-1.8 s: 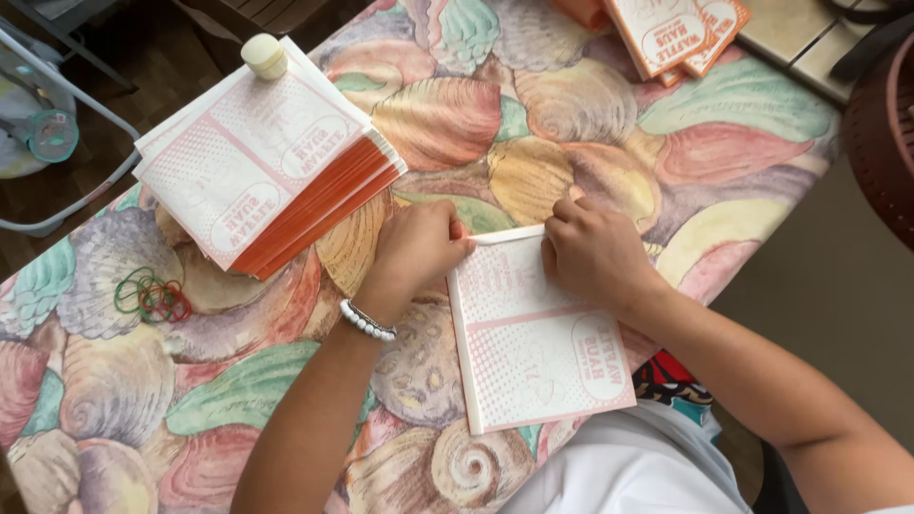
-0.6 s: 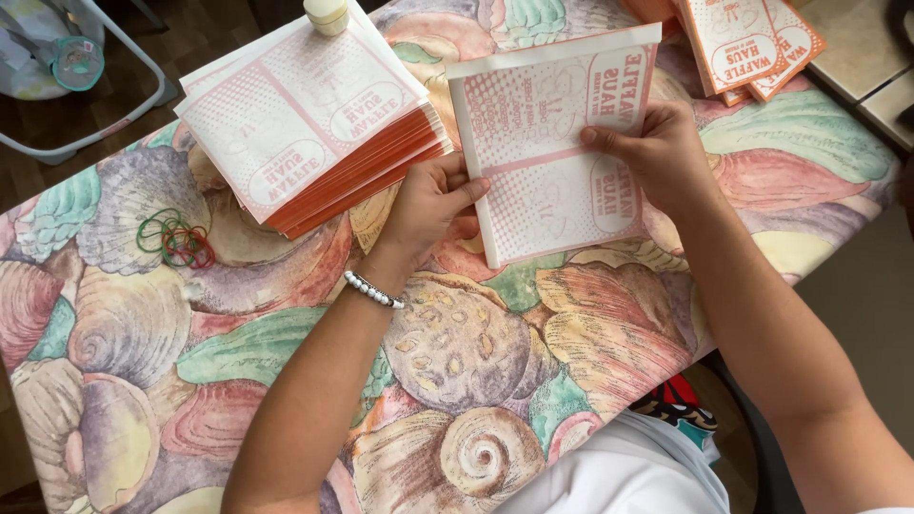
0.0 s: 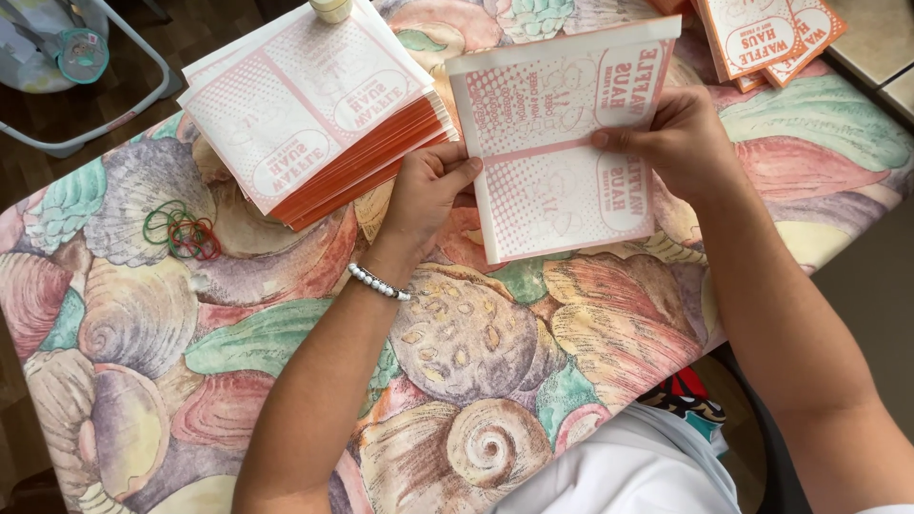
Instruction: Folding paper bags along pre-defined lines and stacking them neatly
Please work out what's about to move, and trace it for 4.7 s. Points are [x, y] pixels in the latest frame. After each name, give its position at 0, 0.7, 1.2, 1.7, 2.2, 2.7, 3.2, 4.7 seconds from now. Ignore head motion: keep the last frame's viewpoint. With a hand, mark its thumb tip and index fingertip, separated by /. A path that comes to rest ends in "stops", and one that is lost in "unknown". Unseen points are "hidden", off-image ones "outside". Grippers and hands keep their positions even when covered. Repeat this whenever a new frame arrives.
orange and white Waffle Haus paper bag: [564, 140] [538, 168] [569, 181] [599, 185] [566, 191] [514, 227] [527, 236] [565, 219]
left hand: [486, 162]/[495, 151] [447, 114]/[462, 97] [554, 204]/[500, 101] [534, 192]/[538, 164] [505, 168]/[517, 155] [486, 162]/[493, 160] [487, 184]/[508, 178] [513, 180]/[524, 184]
right hand: [596, 144]/[598, 120] [660, 154]/[668, 21] [569, 203]/[575, 142] [577, 209]/[596, 136] [613, 207]/[666, 100] [536, 281]/[549, 252] [568, 288]/[615, 270] [613, 221]/[644, 192]

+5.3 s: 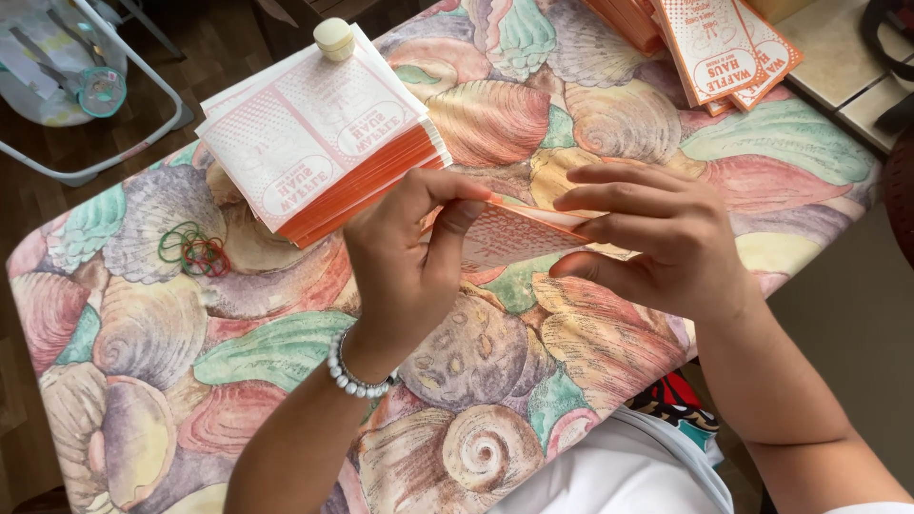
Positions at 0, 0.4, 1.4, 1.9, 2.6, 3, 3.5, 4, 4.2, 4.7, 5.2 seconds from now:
orange and white Waffle Haus paper bag: [514, 234] [534, 217] [538, 209] [555, 232] [514, 241] [501, 241] [510, 252] [518, 282] [534, 291] [526, 246] [519, 233]
left hand: [475, 193]/[479, 197] [474, 181]/[477, 183] [483, 180]/[484, 184] [495, 193]/[500, 195] [475, 199]/[485, 202] [476, 176]/[474, 180] [484, 188]/[485, 190] [500, 198]/[502, 201] [509, 205]/[507, 211] [468, 210]/[469, 215] [452, 199]/[461, 195]
right hand: [552, 274]/[578, 241] [594, 218]/[615, 156] [602, 208]/[616, 197] [624, 214]/[651, 214] [547, 263]/[545, 232] [559, 282]/[556, 254] [574, 292]/[575, 274] [606, 303]/[602, 282] [622, 308]/[623, 281] [594, 245]/[608, 232] [563, 234]/[576, 232]

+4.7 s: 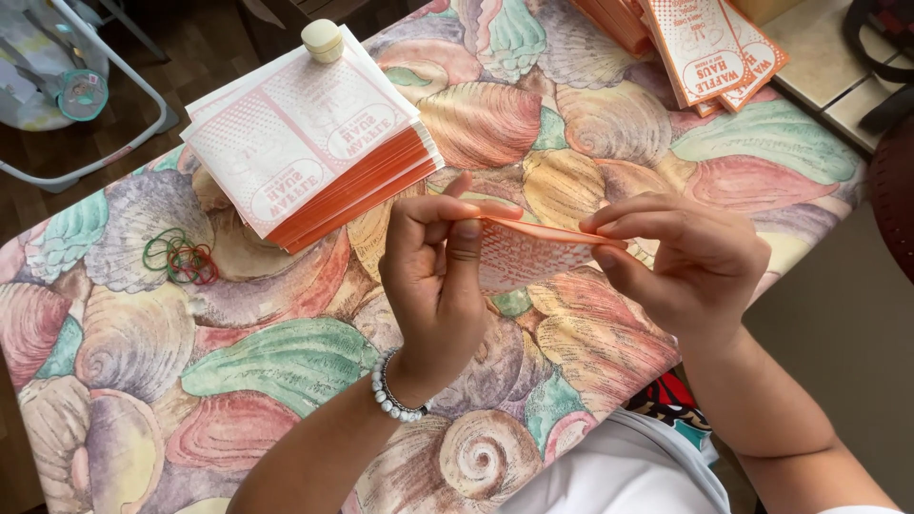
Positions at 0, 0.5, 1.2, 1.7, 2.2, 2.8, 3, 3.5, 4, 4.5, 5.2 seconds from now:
orange and white Waffle Haus paper bag: [526, 251] [517, 238] [575, 275] [531, 180] [536, 186] [557, 211] [553, 214] [552, 216] [551, 218] [549, 214] [549, 222]
left hand: [467, 216]/[468, 221] [450, 204]/[458, 200] [501, 215]/[500, 223] [466, 188]/[472, 187] [470, 203]/[472, 199] [526, 247]/[521, 218] [525, 261]/[519, 221] [526, 275]/[514, 213] stops
right hand: [593, 249]/[606, 236] [561, 238]/[574, 236] [646, 200]/[664, 182] [486, 249]/[499, 230] [495, 225]/[510, 232] [544, 276]/[553, 270] [556, 269]/[551, 271] [595, 256]/[578, 246] [615, 248]/[592, 238] [582, 219]/[570, 206] [592, 179]/[577, 172]

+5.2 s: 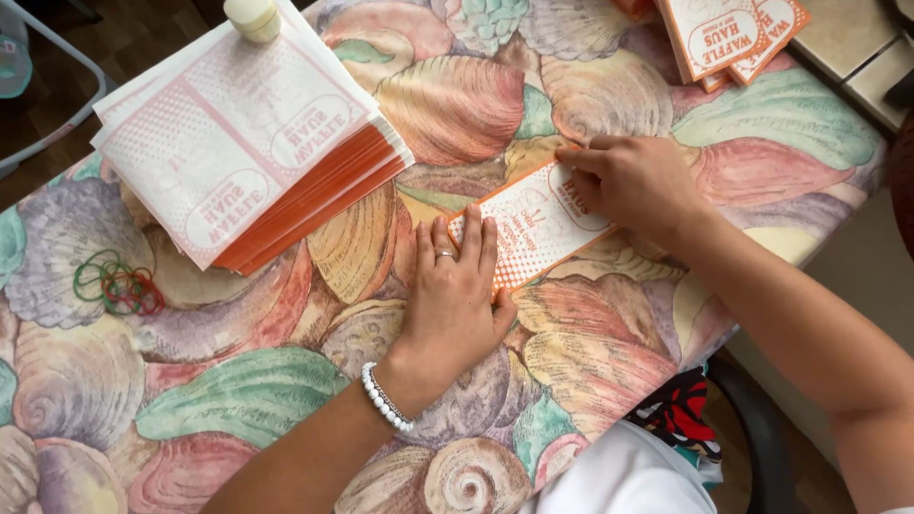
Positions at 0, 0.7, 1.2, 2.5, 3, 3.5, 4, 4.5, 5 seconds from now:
orange and white Waffle Haus paper bag: [531, 228] [536, 214] [521, 228] [539, 236] [545, 268] [612, 144] [683, 12] stops
bunch of white printed paper bag sheets: [236, 140] [236, 140] [236, 140] [236, 140] [236, 140] [236, 140] [236, 112] [244, 123] [246, 119]
left hand: [503, 298]/[489, 223] [502, 294]/[485, 229] [502, 292]/[485, 229] [487, 206]/[470, 223] [468, 244]/[428, 248] [294, 245]/[244, 167] [226, 193]/[230, 187] [225, 187]/[137, 169] [212, 193]/[149, 194]
right hand: [579, 175]/[562, 167] [609, 256]/[594, 253] [530, 205]/[497, 193] [663, 155]/[670, 145] [556, 206]/[567, 208] unknown

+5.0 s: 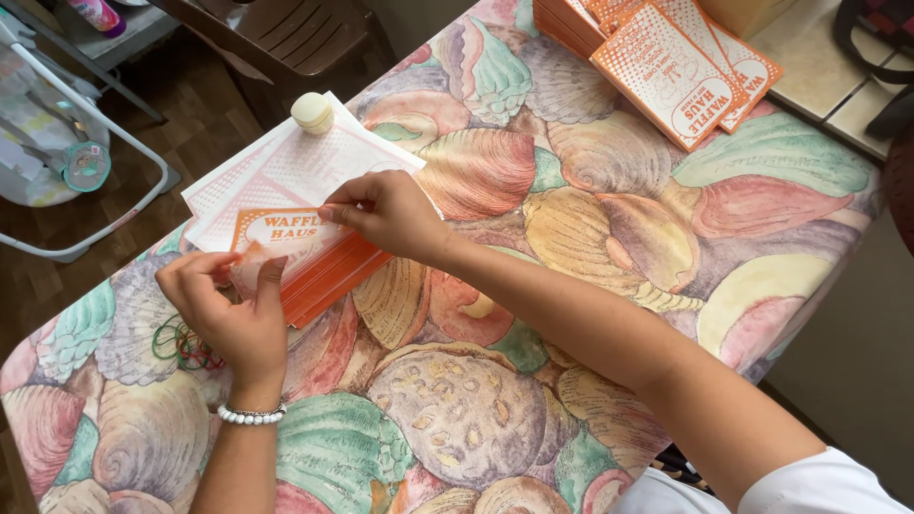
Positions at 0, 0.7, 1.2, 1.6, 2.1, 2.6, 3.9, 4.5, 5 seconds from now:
bunch of white printed paper bag sheets: [300, 193] [290, 181] [276, 195] [284, 181] [292, 186] [291, 191] [255, 200] [228, 173] [161, 163]
small cream-colored jar: [313, 113] [313, 113] [313, 113] [313, 113] [313, 113] [313, 113] [313, 113] [302, 77] [307, 91]
left hand: [280, 253]/[230, 257] [267, 250]/[237, 226] [241, 236]/[178, 231] [266, 307]/[249, 267] [242, 286]/[245, 279] [232, 266]/[213, 257] [223, 253]/[134, 191] [168, 206]/[183, 207] [52, 242]/[66, 225]
right hand: [322, 212]/[330, 218] [336, 212]/[330, 213] [327, 217]/[328, 215] [332, 202]/[336, 197] [332, 206]/[334, 204] [324, 224]/[334, 219] [320, 222]/[294, 188] [296, 91]/[292, 75] [344, 73]/[349, 92]

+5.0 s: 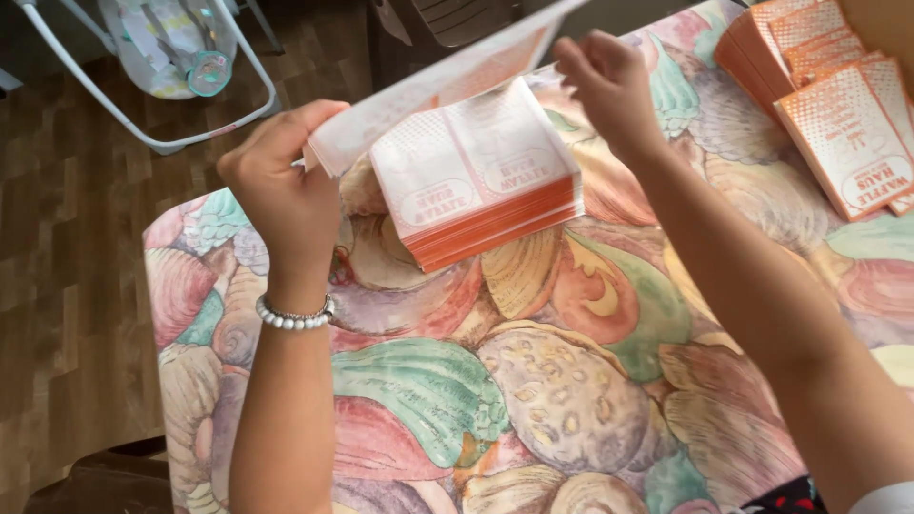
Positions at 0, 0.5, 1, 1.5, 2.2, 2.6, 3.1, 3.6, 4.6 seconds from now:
bunch of white printed paper bag sheets: [436, 83] [699, 233] [719, 217] [721, 217] [710, 205] [703, 216] [705, 202] [704, 201] [697, 201]
left hand: [334, 124]/[351, 114] [646, 228]/[661, 210] [647, 220]/[575, 181] [641, 236]/[636, 235] [628, 224]/[616, 227] [629, 225]/[610, 233] [622, 223]/[620, 203] [618, 225]/[608, 200] [621, 217]/[614, 208]
right hand: [567, 51]/[560, 70] [761, 199]/[787, 123] [779, 218]/[880, 113] [801, 234]/[824, 168] [764, 225]/[784, 197] [754, 232]/[775, 184] [757, 223]/[777, 197] [758, 224]/[781, 196] [743, 226]/[772, 202]

